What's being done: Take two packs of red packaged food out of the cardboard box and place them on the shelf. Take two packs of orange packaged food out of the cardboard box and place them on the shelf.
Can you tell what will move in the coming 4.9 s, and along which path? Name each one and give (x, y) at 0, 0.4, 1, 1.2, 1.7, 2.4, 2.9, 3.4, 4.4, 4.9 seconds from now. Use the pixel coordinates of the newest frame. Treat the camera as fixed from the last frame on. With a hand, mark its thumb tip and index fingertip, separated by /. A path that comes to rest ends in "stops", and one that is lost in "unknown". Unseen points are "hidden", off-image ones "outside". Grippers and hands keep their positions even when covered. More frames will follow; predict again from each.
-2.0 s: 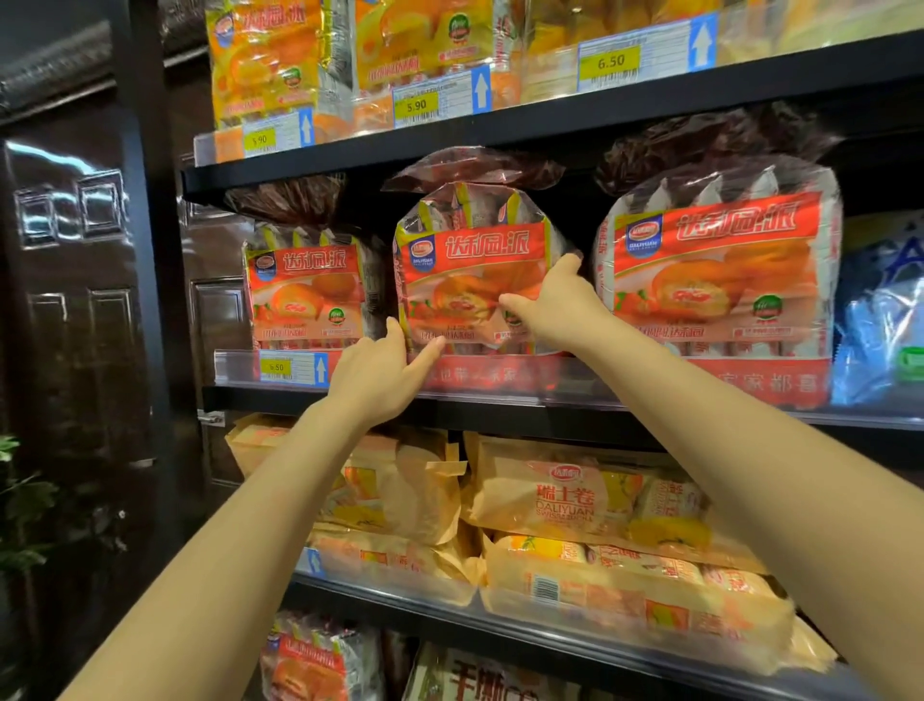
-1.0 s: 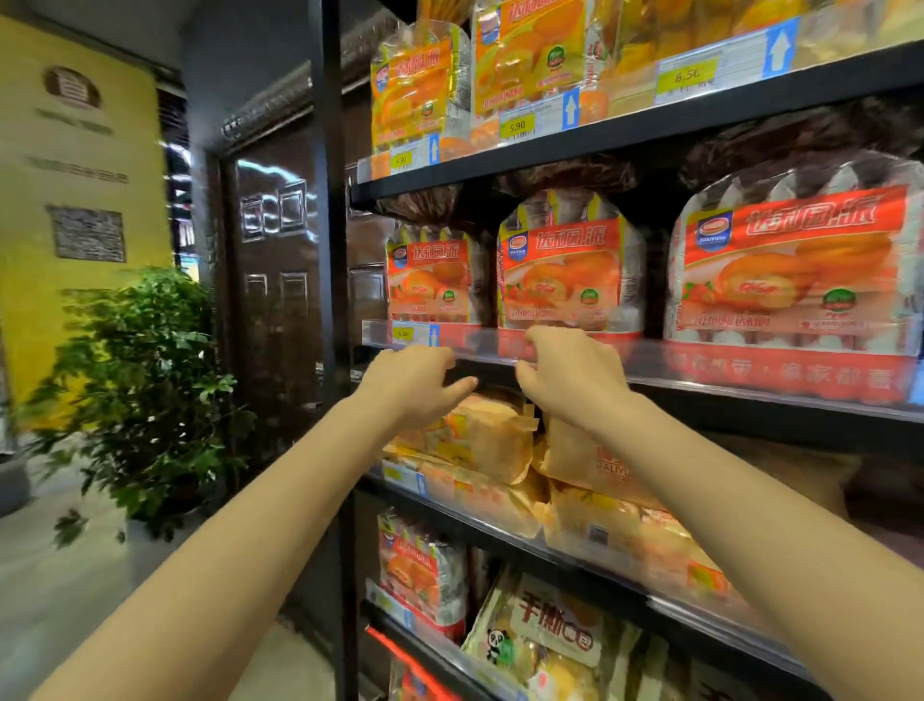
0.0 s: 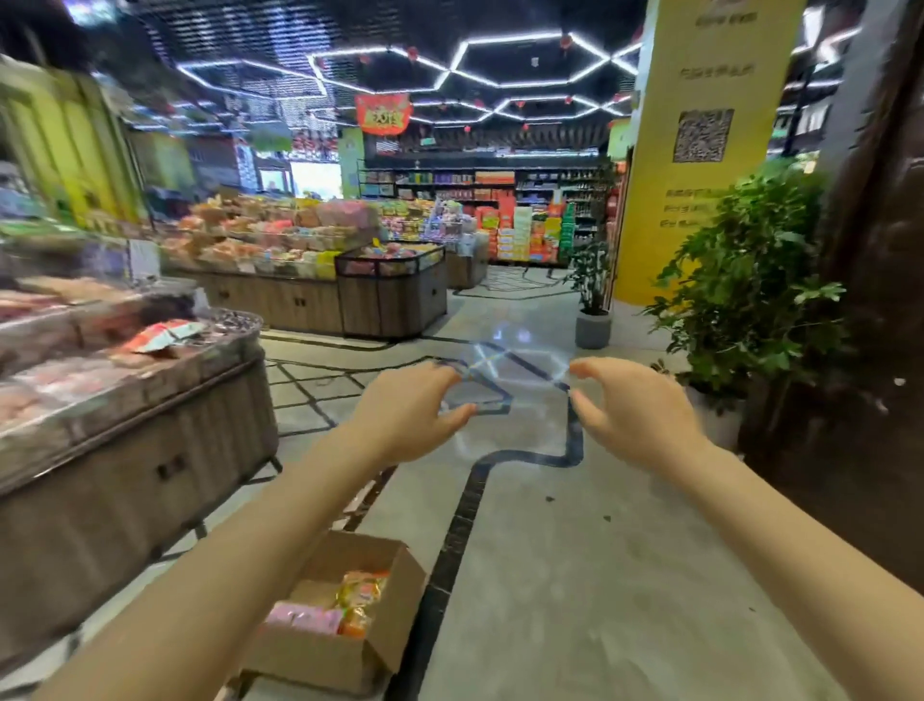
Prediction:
orange pack of soft bread: (361, 600) (361, 600) (361, 600) (361, 600) (361, 600) (361, 600) (361, 600) (355, 602) (319, 563) (311, 572)
orange pack of soft bread: hidden hidden hidden hidden hidden hidden hidden hidden (349, 602) (364, 618)
left hand: (478, 400)/(465, 372) (259, 404)/(258, 376) (203, 364)/(200, 352) (190, 364)/(186, 360) (204, 358)/(207, 350) (306, 496)/(310, 482) (320, 565)/(322, 560) (315, 576)/(317, 574) (310, 549)/(312, 541) (297, 557)/(301, 555)
right hand: (571, 380)/(566, 352) (373, 403)/(372, 381) (284, 361)/(285, 348) (271, 363)/(270, 349) (257, 370)/(263, 364) (339, 512)/(341, 505) (361, 587)/(379, 572) (359, 601)/(383, 587) (356, 569)/(375, 565) (356, 620)/(390, 612)

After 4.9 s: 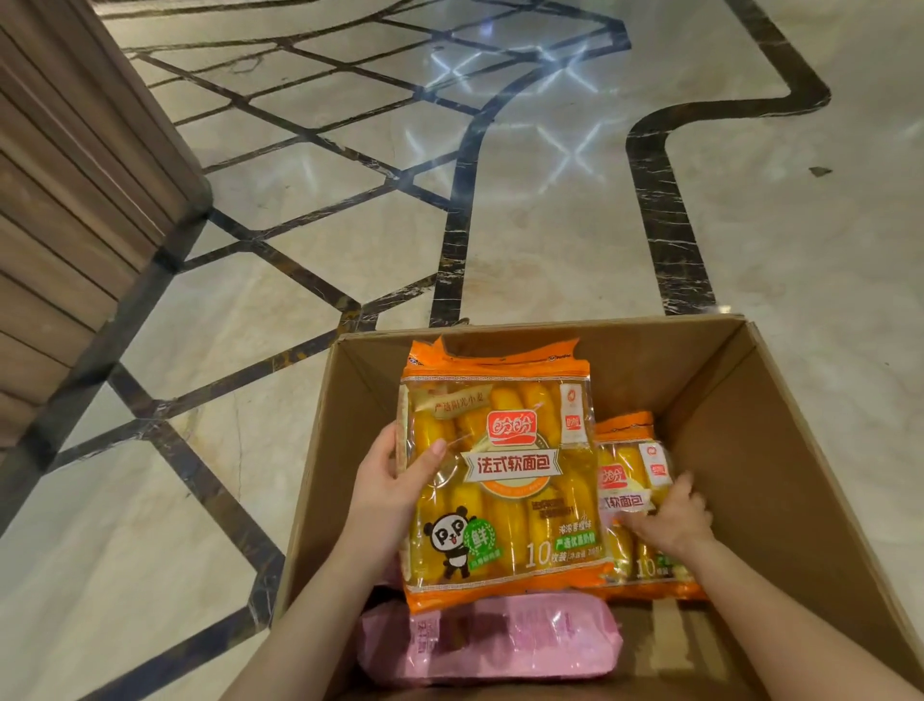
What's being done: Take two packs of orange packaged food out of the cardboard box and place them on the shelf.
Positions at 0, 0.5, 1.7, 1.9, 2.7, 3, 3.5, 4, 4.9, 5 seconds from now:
right hand: (613, 515)/(681, 473) (618, 502)/(657, 486) unknown

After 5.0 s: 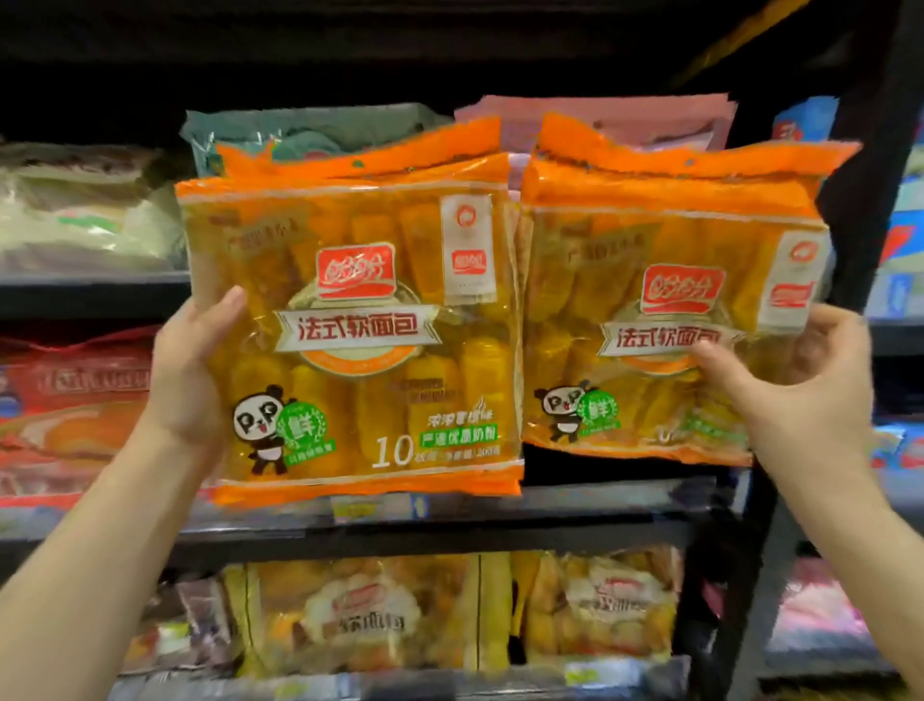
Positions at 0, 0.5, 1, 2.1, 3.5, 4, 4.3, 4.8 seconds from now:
orange pack of soft bread: (357, 324) (378, 413) (387, 437) (401, 457) (389, 452) (399, 366) (401, 359) (407, 410)
orange pack of soft bread: (668, 304) (658, 370) (629, 403) (614, 399) (625, 406) stops
left hand: (247, 292)/(277, 264) (277, 375)/(291, 339) (273, 397)/(296, 366) (297, 410)/(315, 390) (284, 415)/(300, 388) (295, 390)/(294, 359) (341, 500)/(319, 462) (334, 531)/(317, 503)
right hand: (695, 343)/(775, 311) (678, 398)/(756, 370) (651, 429)/(709, 400) (641, 409)/(696, 370) (469, 413)/(488, 387) (468, 374)/(511, 310) (457, 384)/(509, 327) (450, 424)/(493, 375)

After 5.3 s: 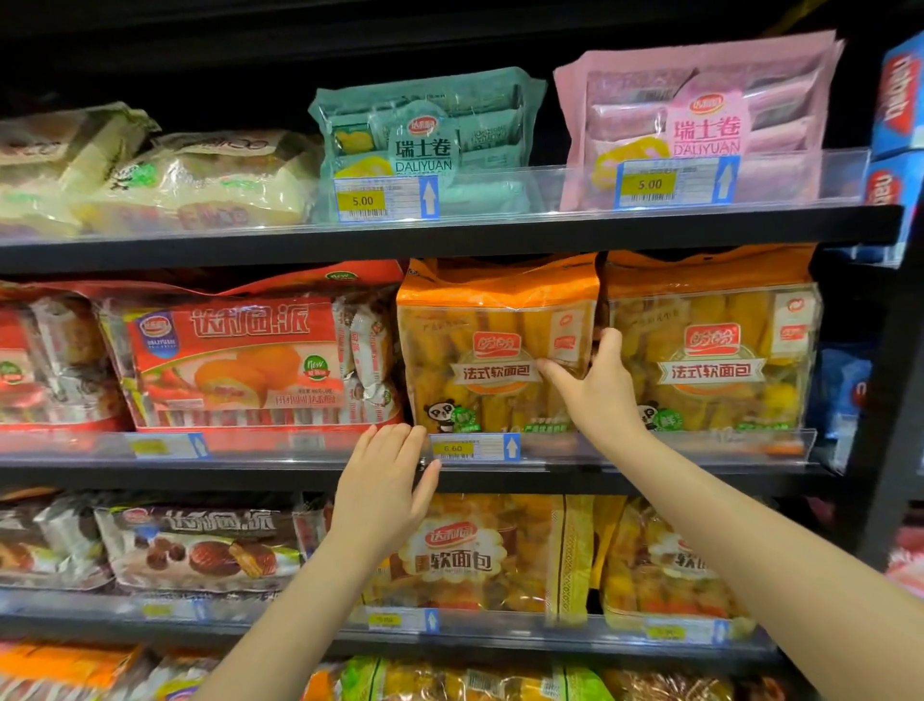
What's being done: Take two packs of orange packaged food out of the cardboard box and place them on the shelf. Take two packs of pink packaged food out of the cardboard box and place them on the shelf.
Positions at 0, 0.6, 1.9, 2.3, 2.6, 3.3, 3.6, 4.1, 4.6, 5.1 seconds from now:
orange pack of soft bread: (497, 357) (496, 358) (441, 135) hidden hidden hidden hidden hidden hidden hidden
left hand: (435, 459)/(419, 442) (440, 457)/(423, 438) outside unknown
right hand: (540, 359)/(580, 330) (551, 362)/(588, 328) (107, 173)/(121, 163) unknown

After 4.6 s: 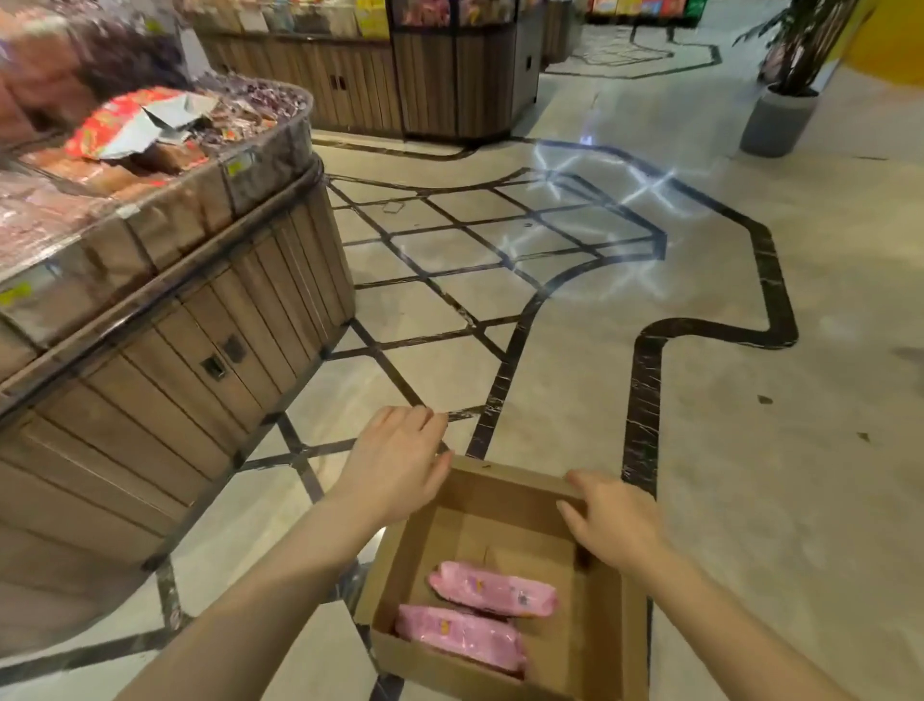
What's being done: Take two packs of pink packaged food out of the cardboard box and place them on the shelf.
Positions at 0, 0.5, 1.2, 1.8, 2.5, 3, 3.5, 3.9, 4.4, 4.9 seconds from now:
pink pack of Swiss rolls: (494, 590) (494, 590) (489, 578) (479, 550) (465, 539) (466, 545) (467, 546) (468, 540) (492, 501) (679, 352)
pink pack of Swiss rolls: (461, 637) (461, 637) (461, 637) (461, 637) (461, 637) (457, 637) (466, 616) (470, 601) (513, 564) (687, 476)
left hand: (445, 461)/(437, 438) (449, 526)/(438, 511) (443, 551)/(433, 536) (453, 563)/(444, 510) (443, 544)/(431, 521) (446, 547)/(433, 525) (445, 549)/(432, 525) (441, 543)/(427, 524) (452, 505)/(440, 486) (566, 322)/(552, 304)
right hand: (558, 490)/(559, 465) (499, 580)/(490, 556) (497, 583)/(486, 556) (493, 550)/(475, 521) (492, 633)/(487, 587) (503, 663)/(488, 610) (507, 619)/(511, 605) (502, 583)/(505, 573) (559, 554)/(562, 548) (852, 480)/(793, 475)

